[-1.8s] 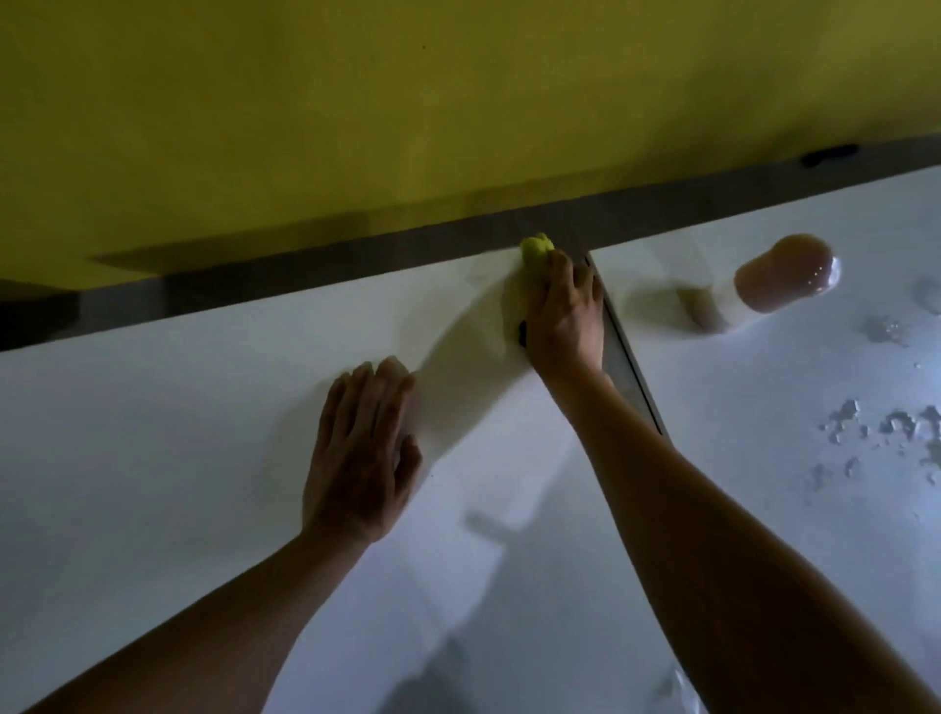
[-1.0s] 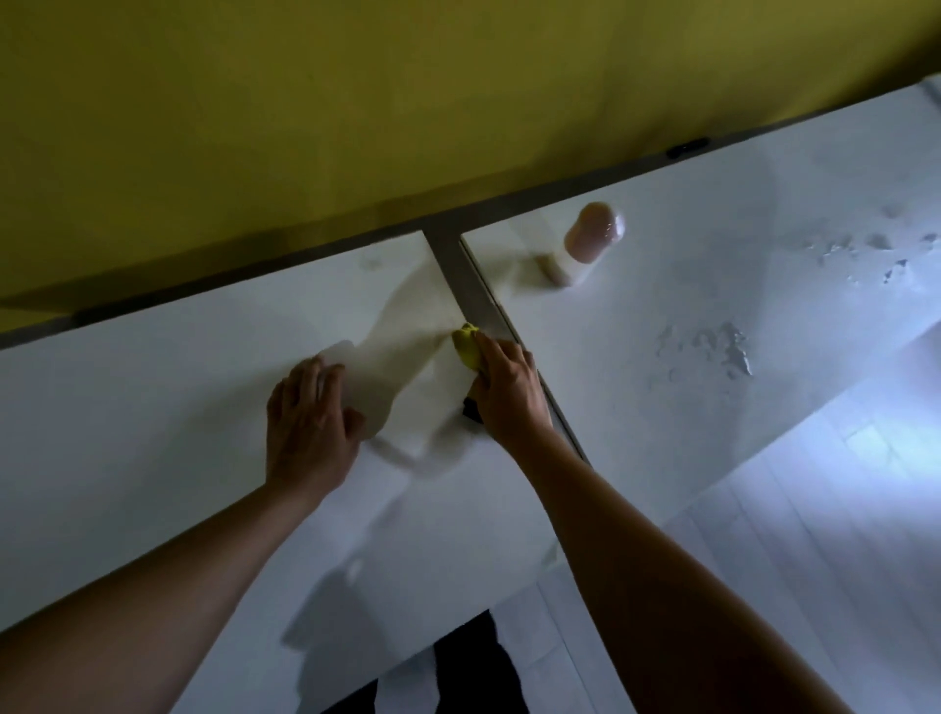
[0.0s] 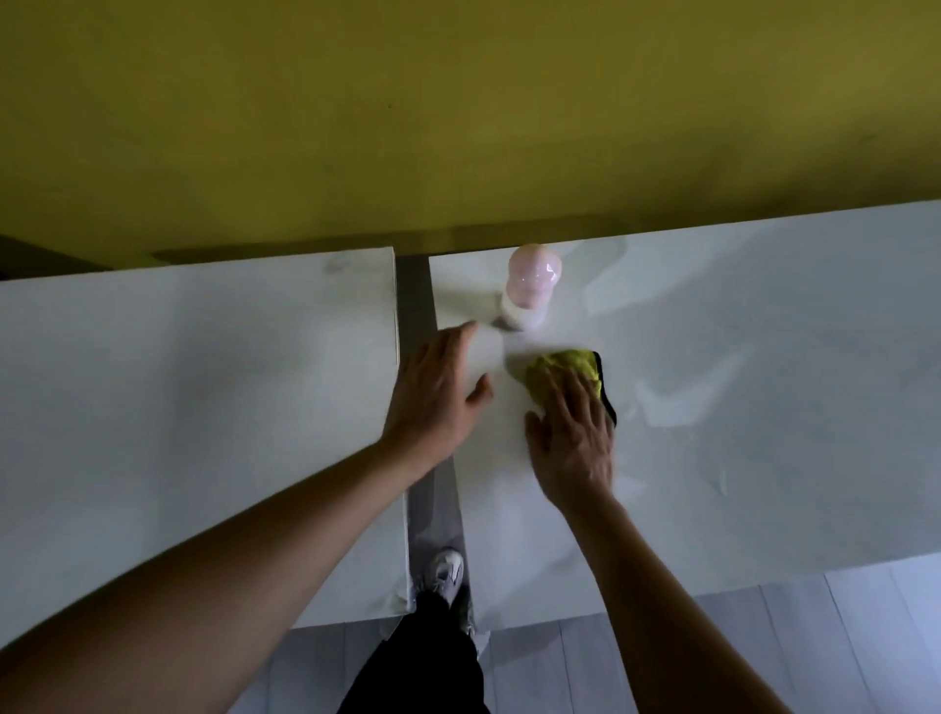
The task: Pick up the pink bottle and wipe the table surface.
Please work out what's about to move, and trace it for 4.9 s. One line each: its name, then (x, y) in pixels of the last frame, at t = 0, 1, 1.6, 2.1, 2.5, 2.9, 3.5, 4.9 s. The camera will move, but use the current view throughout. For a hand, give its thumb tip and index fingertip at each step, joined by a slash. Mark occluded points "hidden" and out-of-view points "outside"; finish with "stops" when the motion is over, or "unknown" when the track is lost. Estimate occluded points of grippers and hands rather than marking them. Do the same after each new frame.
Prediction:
yellow rag with black trim: (568, 380) (549, 260) (525, 244) (580, 257) (466, 324) (639, 344) (523, 411) (851, 503)
pink and white bottle: (529, 287) (454, 331) (425, 336) (445, 315) (435, 257) (512, 262) (523, 279) (523, 279)
left hand: (488, 377)/(472, 324) (481, 349)/(448, 299) (450, 346)/(414, 304) (473, 331)/(435, 283) (457, 265)/(414, 223) (533, 276)/(502, 233) (482, 363)/(481, 329) (555, 488)/(543, 438)
right hand: (538, 414)/(550, 371) (533, 286)/(538, 253) (506, 259)/(512, 232) (564, 285)/(568, 249) (446, 366)/(447, 323) (621, 376)/(629, 335) (495, 464)/(503, 410) (816, 526)/(842, 481)

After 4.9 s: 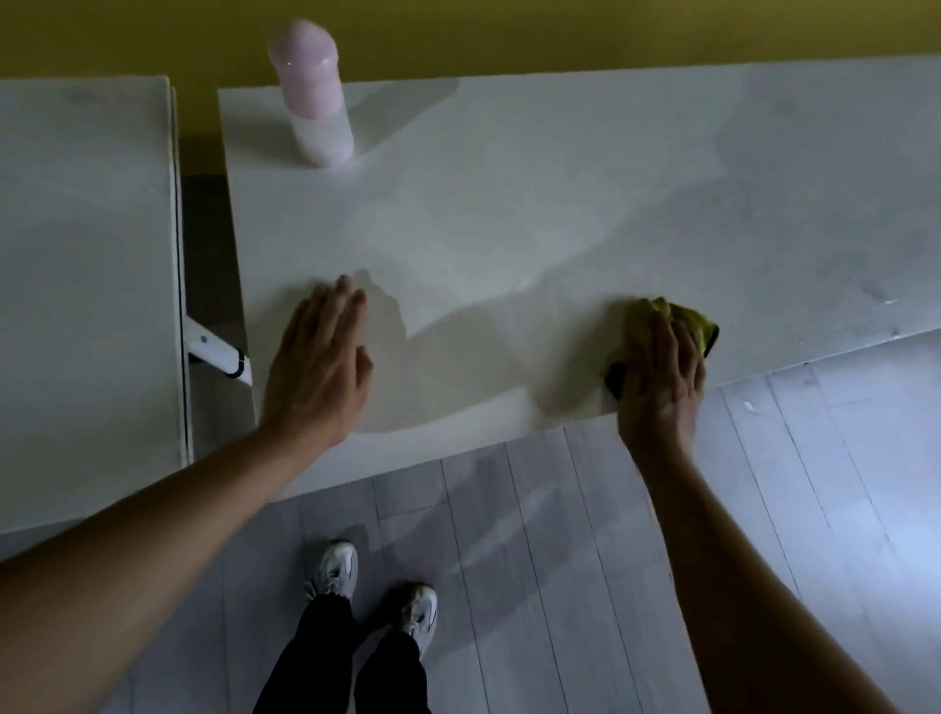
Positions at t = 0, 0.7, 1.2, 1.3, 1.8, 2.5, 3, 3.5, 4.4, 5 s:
yellow rag with black trim: (666, 331) (660, 275) (463, 248) (517, 240) (523, 215) (675, 159) (507, 143) (579, 91) (551, 66) (666, 134)
left hand: (361, 340)/(350, 288) (429, 298)/(408, 248) (414, 293)/(400, 249) (419, 292)/(406, 247) (420, 290)/(405, 242) (425, 288)/(412, 241) (441, 261)/(421, 225) (455, 200)/(433, 162) stops
right hand: (635, 359)/(661, 314) (625, 311)/(639, 259) (445, 306)/(445, 251) (497, 297)/(505, 243) (498, 276)/(508, 217) (637, 179)/(659, 149) (503, 194)/(492, 145) (557, 134)/(562, 88) (532, 111)/(528, 64) (639, 175)/(652, 131)

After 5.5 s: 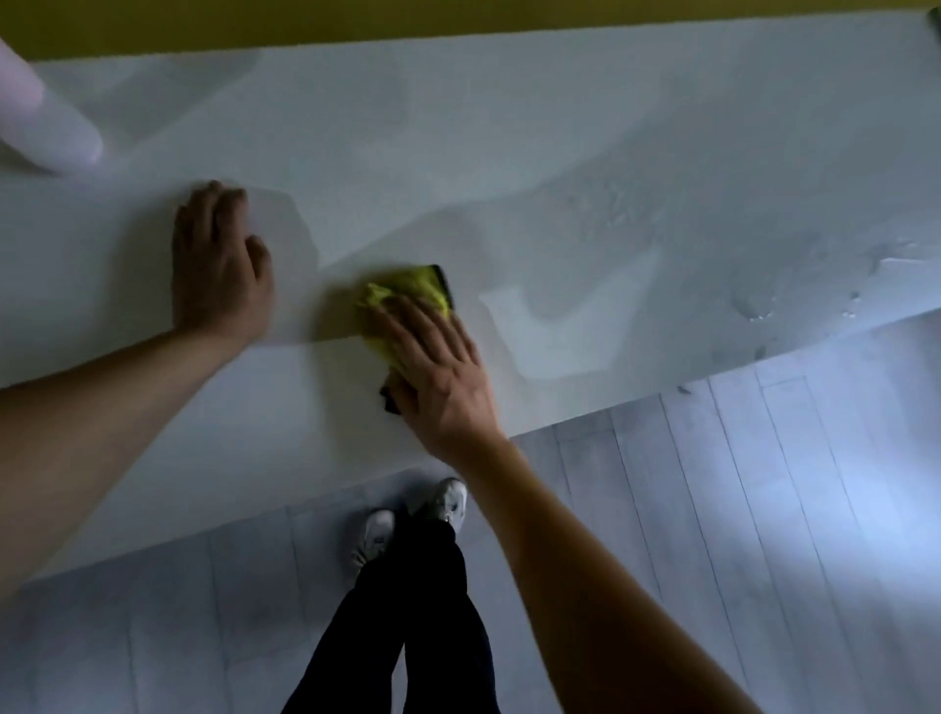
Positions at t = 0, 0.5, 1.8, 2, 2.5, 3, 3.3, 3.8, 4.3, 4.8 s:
yellow rag with black trim: (406, 303) (563, 296) (735, 288) (803, 278) (614, 246) (646, 212) (609, 206) (558, 167) (714, 122) (544, 108)
left hand: (249, 239)/(235, 199) (472, 337)/(468, 296) (523, 316)/(519, 271) (521, 314)/(513, 271) (511, 321)/(496, 270) (518, 320)/(508, 270) (516, 319)/(503, 273) (509, 325)/(497, 272) (512, 299)/(502, 266) (505, 178)/(479, 138)
right hand: (397, 371)/(390, 307) (528, 347)/(544, 290) (701, 343)/(725, 285) (748, 315)/(797, 268) (601, 312)/(598, 251) (617, 275)/(620, 214) (604, 267)/(592, 212) (552, 217)/(535, 175) (696, 149)/(697, 105) (552, 153)/(535, 118)

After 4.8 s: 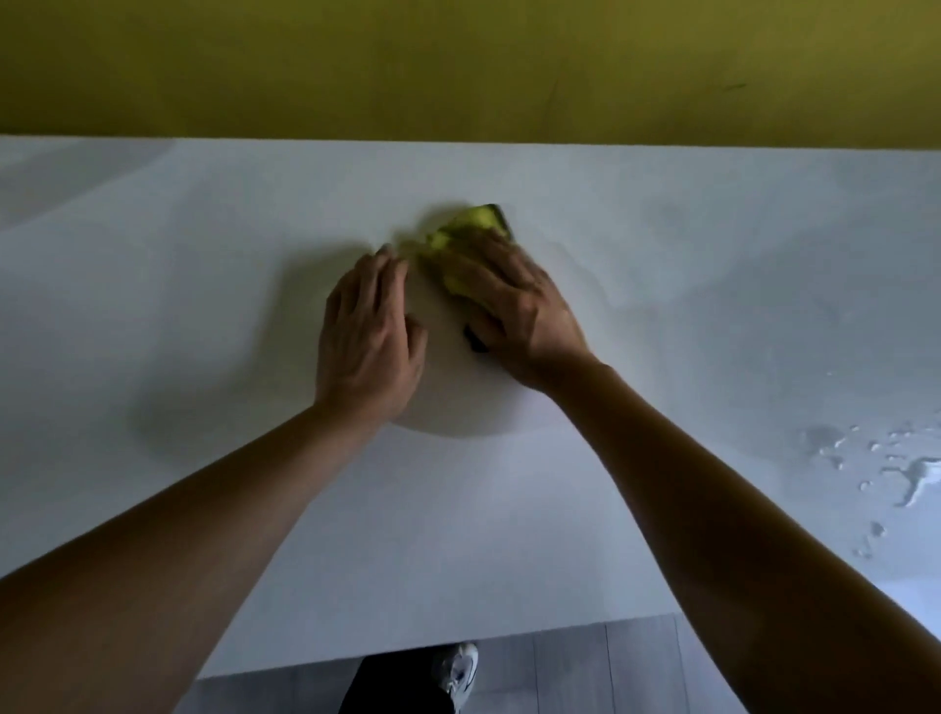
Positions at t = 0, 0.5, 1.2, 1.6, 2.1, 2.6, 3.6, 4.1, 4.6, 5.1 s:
yellow rag with black trim: (466, 240) (493, 153) (609, 165) (614, 265) (654, 381) outside outside (927, 394) (779, 345) outside
left hand: (406, 315)/(391, 262) (414, 295)/(400, 239) (412, 291)/(400, 236) (411, 290)/(400, 242) (539, 390)/(538, 341) (713, 480)/(712, 429) (733, 452)/(729, 402) (737, 449)/(736, 396) (733, 442)/(709, 390) (723, 442)/(712, 384)
right hand: (472, 292)/(457, 249) (476, 207)/(470, 155) (581, 215)/(582, 163) (583, 323)/(595, 265) (614, 450)/(631, 383) (932, 500)/outside outside (880, 456)/(901, 389) (760, 409)/(755, 355) outside

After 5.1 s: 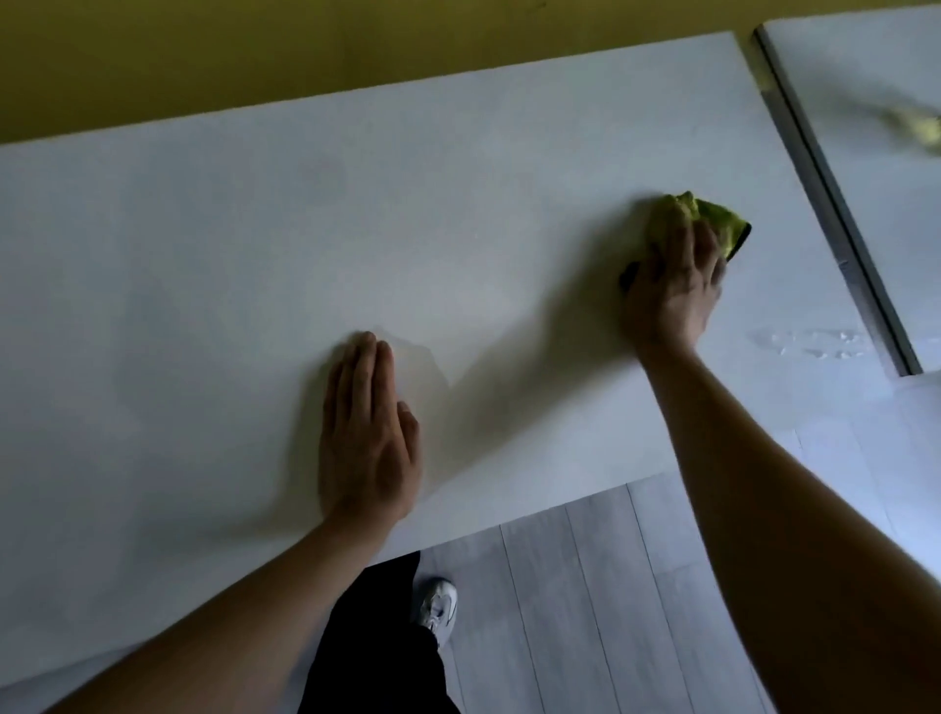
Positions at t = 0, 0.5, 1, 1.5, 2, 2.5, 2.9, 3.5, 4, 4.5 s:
yellow rag with black trim: (697, 228) (463, 183) (533, 97) (580, 43) (357, 77) (691, 114) (524, 236) (870, 295) (737, 299) (608, 243)
left hand: (390, 401)/(371, 345) (390, 395)/(373, 346) (383, 243)/(365, 190) (383, 240)/(363, 190) (384, 241)/(361, 184) (384, 242)/(367, 189) (393, 248)/(380, 206) (582, 331)/(569, 282) (569, 329)/(569, 281) (563, 327)/(544, 279)
right hand: (650, 262)/(679, 208) (459, 255)/(447, 191) (504, 158)/(516, 99) (565, 96)/(564, 37) (361, 148)/(338, 95) (647, 155)/(673, 102) (509, 312)/(501, 248) (821, 336)/(839, 280) (714, 370)/(721, 304) (604, 320)/(600, 253)

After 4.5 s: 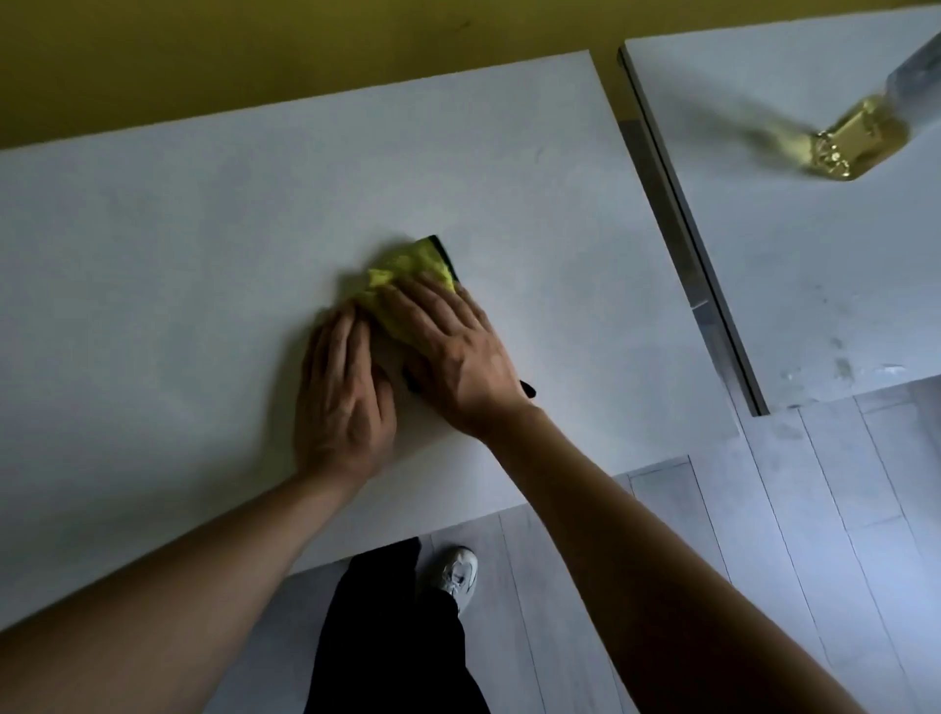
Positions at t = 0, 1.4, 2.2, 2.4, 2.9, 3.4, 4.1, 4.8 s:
yellow rag with black trim: (409, 277) (467, 117) (393, 76) (529, 38) (604, 91) (584, 54) (664, 247) (652, 198)
left hand: (369, 365)/(353, 313) (386, 275)/(377, 226) (401, 241)/(385, 194) (400, 243)/(390, 196) (490, 221)/(493, 173) (491, 218)/(492, 168) (490, 220)/(494, 170) (495, 216)/(499, 163)
right hand: (412, 357)/(402, 287) (460, 187)/(455, 126) (400, 132)/(378, 78) (527, 59)/(531, 35) (597, 108)/(616, 92) (583, 66)/(599, 45) (660, 276)/(679, 243) (644, 229)/(673, 199)

